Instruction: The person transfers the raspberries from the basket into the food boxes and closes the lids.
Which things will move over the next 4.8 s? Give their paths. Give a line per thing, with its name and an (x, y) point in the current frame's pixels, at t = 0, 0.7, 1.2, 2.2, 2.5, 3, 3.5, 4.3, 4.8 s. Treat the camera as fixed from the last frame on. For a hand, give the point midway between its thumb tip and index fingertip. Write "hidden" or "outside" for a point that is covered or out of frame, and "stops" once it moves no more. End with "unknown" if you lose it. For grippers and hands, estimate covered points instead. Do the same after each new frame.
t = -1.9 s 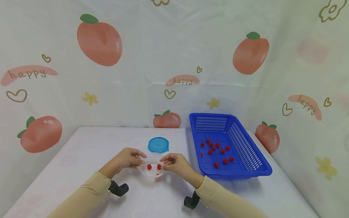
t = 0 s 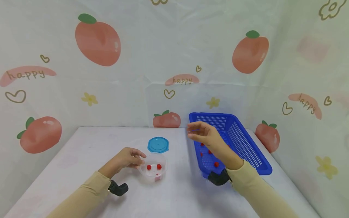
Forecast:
red raspberry: (216, 164) (216, 164) (216, 164) (216, 164) (216, 164) (216, 164) (214, 161) (212, 135) (210, 128)
right hand: (186, 132) (209, 130) (210, 140) (211, 157) (214, 163) (215, 166) (214, 165) (210, 137) (209, 130)

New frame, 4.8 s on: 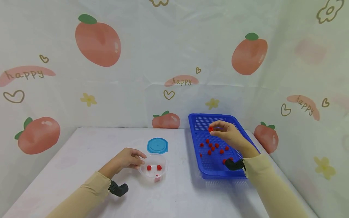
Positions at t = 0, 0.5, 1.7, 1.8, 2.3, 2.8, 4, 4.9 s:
red raspberry: (210, 129) (200, 131) (165, 160) (165, 161) (162, 163) (162, 164) (162, 165) (160, 172)
right hand: (209, 131) (198, 134) (163, 162) (162, 163) (159, 165) stops

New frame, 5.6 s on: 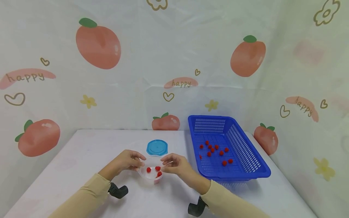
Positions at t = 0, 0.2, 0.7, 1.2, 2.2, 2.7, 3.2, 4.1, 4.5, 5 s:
red raspberry: (231, 161) (231, 161) (231, 161) (231, 161) (231, 161) (231, 161) (231, 161) (228, 161) (226, 159) (224, 146)
right hand: (160, 166) (165, 163) (196, 133) (217, 119) (222, 148) (226, 157) (228, 160) (229, 164) (228, 162) (224, 148)

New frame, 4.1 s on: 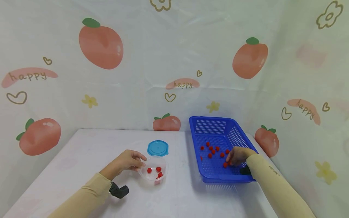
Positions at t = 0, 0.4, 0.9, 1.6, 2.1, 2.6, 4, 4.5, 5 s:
red raspberry: (230, 162) (228, 160) (226, 147) (220, 131) (207, 131) (187, 141) (163, 165) (162, 165) (159, 174)
right hand: (230, 166) (229, 163) (225, 149) (220, 133) (206, 132) (186, 142) (161, 166) stops

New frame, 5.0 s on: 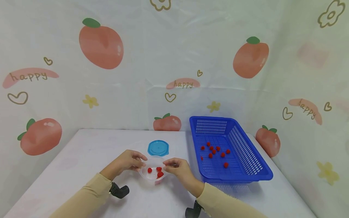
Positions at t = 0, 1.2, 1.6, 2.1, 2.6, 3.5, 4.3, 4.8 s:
right hand: (162, 167) (166, 161) (184, 144) (214, 127) (224, 139) (221, 157) (224, 166) (225, 167)

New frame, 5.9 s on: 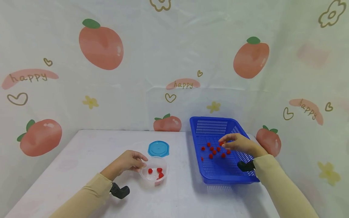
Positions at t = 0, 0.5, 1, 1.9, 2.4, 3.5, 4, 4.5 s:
red raspberry: (221, 144) (213, 135) (200, 137) (169, 159) (166, 165) (162, 170) stops
right hand: (220, 146) (211, 137) (197, 139) (166, 160) (163, 166) (162, 169) (162, 168) (166, 162)

